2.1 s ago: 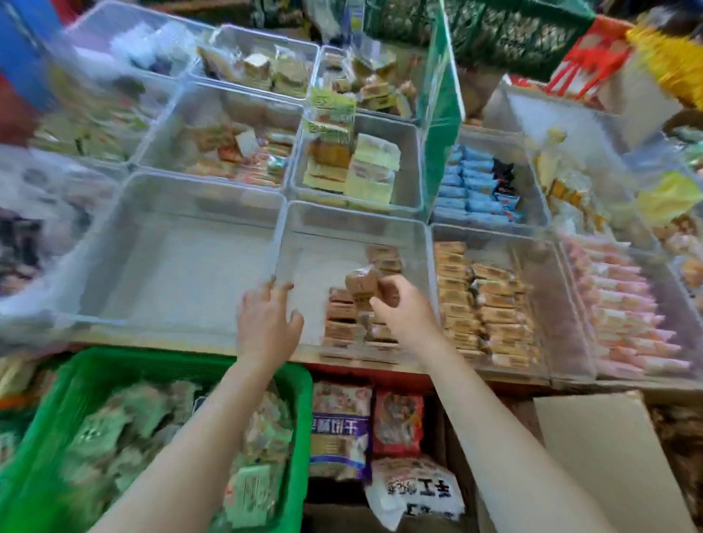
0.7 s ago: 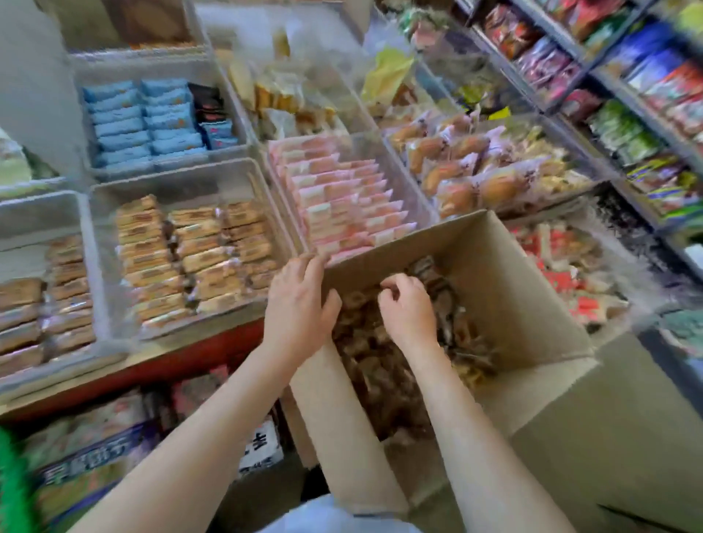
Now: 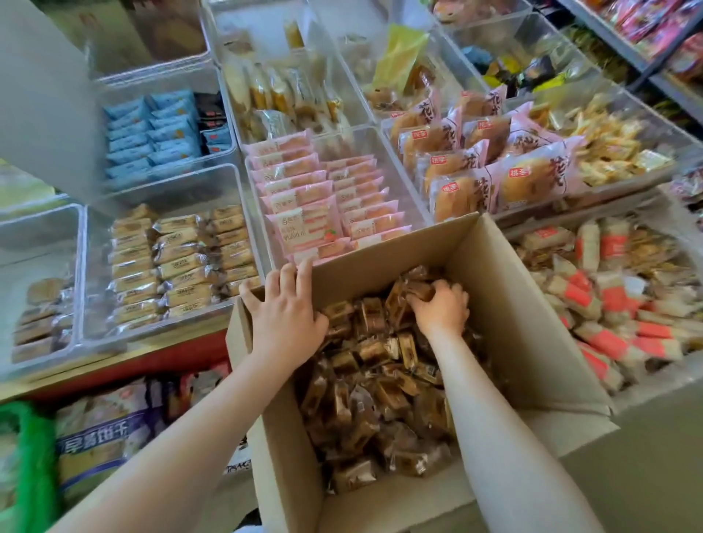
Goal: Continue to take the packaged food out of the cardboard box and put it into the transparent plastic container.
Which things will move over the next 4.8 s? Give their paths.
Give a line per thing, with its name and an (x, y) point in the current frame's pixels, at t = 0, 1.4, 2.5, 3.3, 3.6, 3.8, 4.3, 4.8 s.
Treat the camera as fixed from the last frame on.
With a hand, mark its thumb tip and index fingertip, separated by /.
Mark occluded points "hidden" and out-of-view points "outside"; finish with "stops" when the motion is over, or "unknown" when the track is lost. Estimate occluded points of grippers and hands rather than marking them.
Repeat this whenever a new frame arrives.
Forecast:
brown wrapped snack cake: (417, 292) (22, 267) (57, 284) (47, 284) stops
open cardboard box: (412, 374) (447, 366) (447, 366) (447, 366) (447, 366) (447, 366) (413, 371) (427, 372)
left hand: (322, 309)/(305, 257) outside (6, 303)/(18, 292) (12, 295)/(24, 284) (31, 313)/(45, 302) (194, 322)/(206, 296) (300, 316)/(279, 260) (296, 313)/(281, 260)
right hand: (411, 291)/(428, 283) outside (35, 278)/(35, 274) outside/(6, 301) (19, 338)/outside (209, 322)/(196, 328) (397, 307)/(409, 297) (404, 309)/(405, 300)

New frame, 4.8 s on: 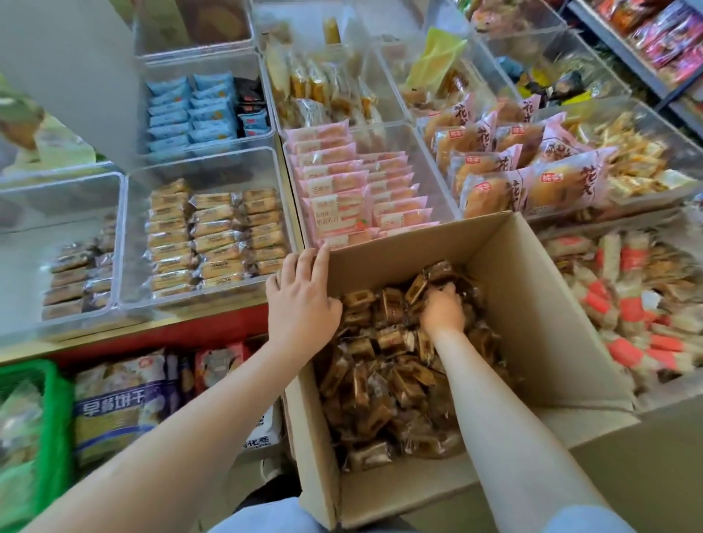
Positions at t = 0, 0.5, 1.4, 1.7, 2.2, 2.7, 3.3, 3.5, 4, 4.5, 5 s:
brown wrapped snack cake: (439, 288) (303, 255) (81, 221) (76, 232) (85, 236) stops
brown wrapped snack cake: hidden hidden hidden hidden hidden hidden (439, 273) (439, 274) (411, 259) outside outside
open cardboard box: (439, 368) (451, 348) (451, 348) (451, 348) (451, 348) (451, 348) (420, 373) (429, 371) (433, 373) (441, 329) (441, 329)
left hand: (332, 292)/(322, 240) (281, 255)/(282, 250) (12, 241)/(44, 248) (21, 237)/(47, 244) (37, 236)/(55, 234) (233, 246)/(246, 231) (366, 274)/(365, 241) (367, 272)/(366, 234) (376, 274)/(374, 225) outside outside
right hand: (428, 302)/(428, 294) (304, 244)/(298, 263) (64, 223)/(62, 212) (61, 231)/(57, 221) (73, 244)/(76, 233) (306, 273)/(298, 256) (432, 269)/(452, 260) (446, 260)/(444, 265) (413, 258)/(419, 242) outside/(4, 180) outside

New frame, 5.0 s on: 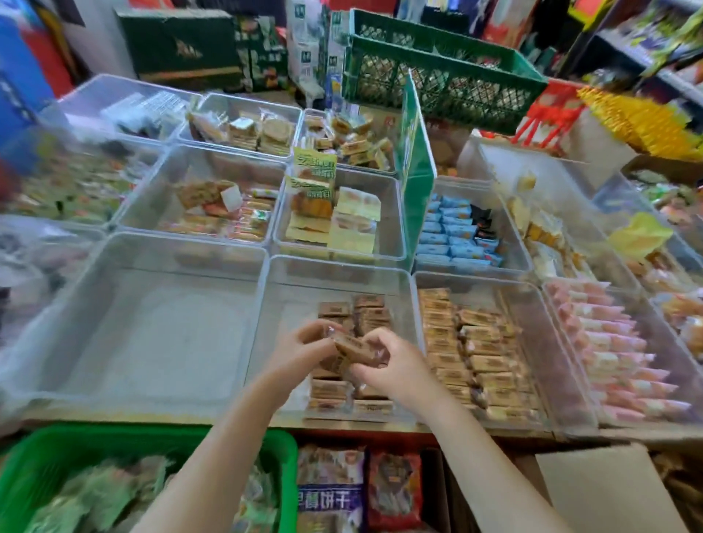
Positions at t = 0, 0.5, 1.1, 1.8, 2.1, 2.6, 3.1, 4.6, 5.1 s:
brown wrapped snack cake: (355, 348) (348, 286) (332, 298) stops
brown wrapped snack cake: hidden hidden hidden hidden hidden outside outside (278, 391) (283, 400)
open cardboard box: (637, 495) (637, 495) (637, 495) (637, 495) (637, 495) outside outside (658, 525) (658, 525)
left hand: (346, 350)/(347, 335) (310, 288)/(313, 295) (309, 292)/(325, 302) (414, 336)/(426, 335) (639, 443)/(648, 439) (693, 483)/outside outside (233, 397)/(231, 368) (237, 391)/(228, 365)
right hand: (349, 364)/(355, 348) (353, 294)/(356, 284) (345, 307)/(341, 299) (457, 385)/(442, 378) outside outside outside (274, 403)/(283, 384) (288, 390)/(286, 381)

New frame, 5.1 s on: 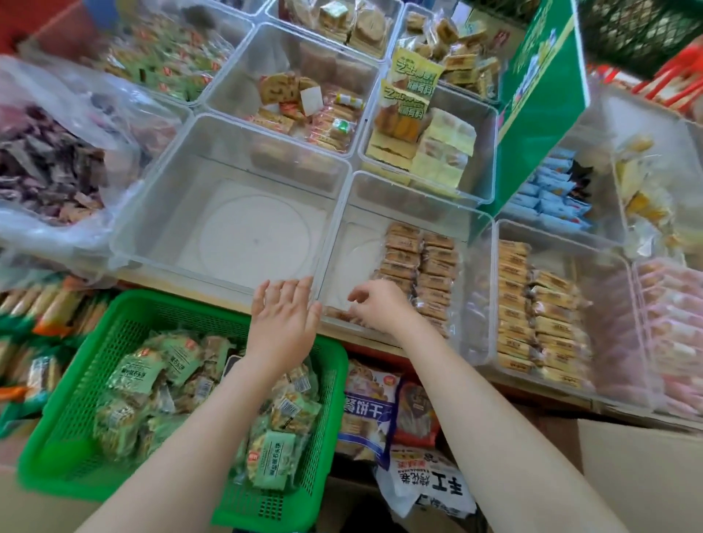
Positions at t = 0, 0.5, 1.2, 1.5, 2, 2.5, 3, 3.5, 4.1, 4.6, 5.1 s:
brown wrapped snack cake: hidden hidden outside outside (599, 404) (356, 277) (341, 305) (350, 305) stops
brown wrapped snack cake: hidden hidden hidden hidden hidden hidden hidden hidden (702, 483) (673, 464) outside
open cardboard box: (648, 484) (648, 484) outside (685, 525) (685, 525) (685, 525) (685, 525) (685, 525) outside outside outside
left hand: (315, 297)/(304, 271) outside outside outside (576, 369)/(582, 365) (320, 299)/(314, 267) (320, 300)/(315, 268) (555, 351)/(562, 355) outside outside outside
right hand: (355, 307)/(352, 299) outside outside outside (605, 381)/(580, 385) (358, 288)/(365, 275) (348, 302)/(347, 298) (645, 368)/(633, 361) (683, 477)/(676, 466) (656, 463)/(671, 466) outside

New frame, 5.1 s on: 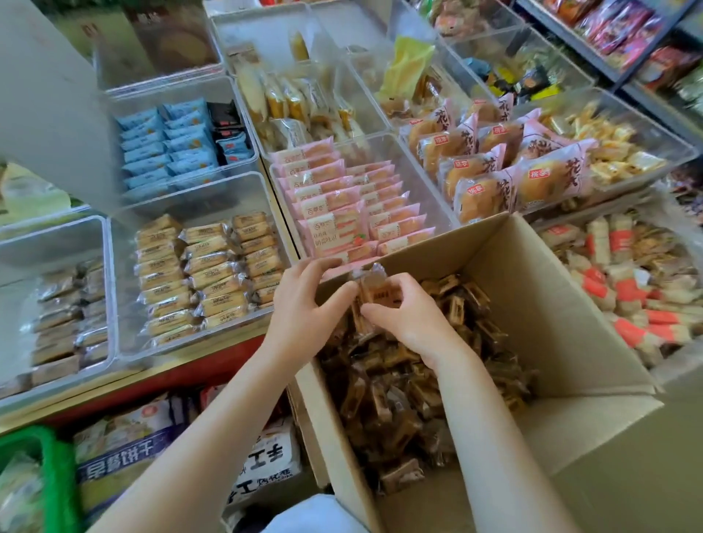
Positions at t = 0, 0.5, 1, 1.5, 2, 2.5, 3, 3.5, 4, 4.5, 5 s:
brown wrapped snack cake: (373, 286) (94, 342) outside (6, 372) stops
brown wrapped snack cake: hidden hidden hidden hidden hidden (427, 336) (391, 315) (194, 319) outside outside (4, 353)
open cardboard box: (461, 374) (461, 374) (461, 374) (461, 374) (461, 374) (444, 370) (447, 375) (463, 336) stops
left hand: (350, 281)/(341, 257) (22, 351)/(23, 338) outside outside (229, 307)/(236, 290) (365, 313)/(352, 254) (371, 308)/(357, 254) (138, 323)/(151, 297) outside stops
right hand: (356, 300)/(370, 279) (57, 347)/(66, 326) outside outside (273, 280)/(257, 279) (428, 330)/(447, 319) (390, 306)/(393, 313) (155, 328)/(174, 309) outside outside outside

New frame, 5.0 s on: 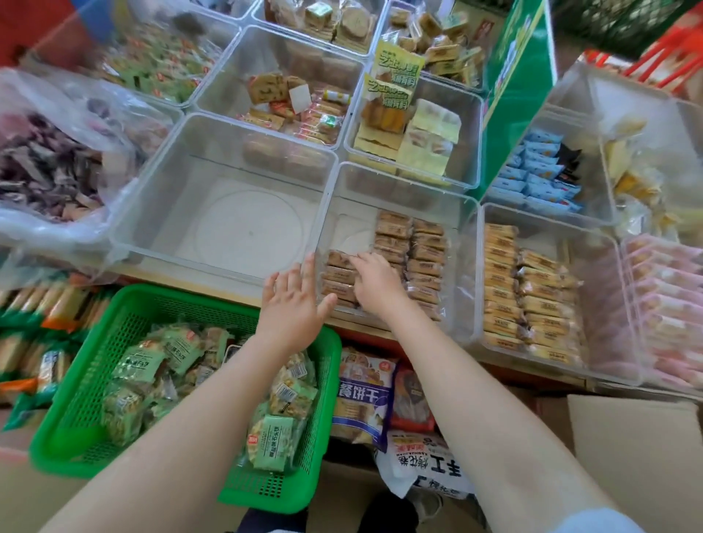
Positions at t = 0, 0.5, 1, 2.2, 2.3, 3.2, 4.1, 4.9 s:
brown wrapped snack cake: hidden hidden (673, 451) outside outside (363, 223) (353, 252) (353, 252)
open cardboard box: (648, 467) (648, 467) (654, 516) outside outside outside outside outside
left hand: (332, 290)/(307, 251) (656, 389)/(659, 377) outside outside outside (330, 289)/(309, 248) (463, 328)/(453, 304) outside/(687, 406)
right hand: (365, 279)/(353, 257) outside (659, 450)/(656, 446) outside outside (369, 235)/(375, 223) (529, 342)/(513, 333) (615, 466)/(608, 457)

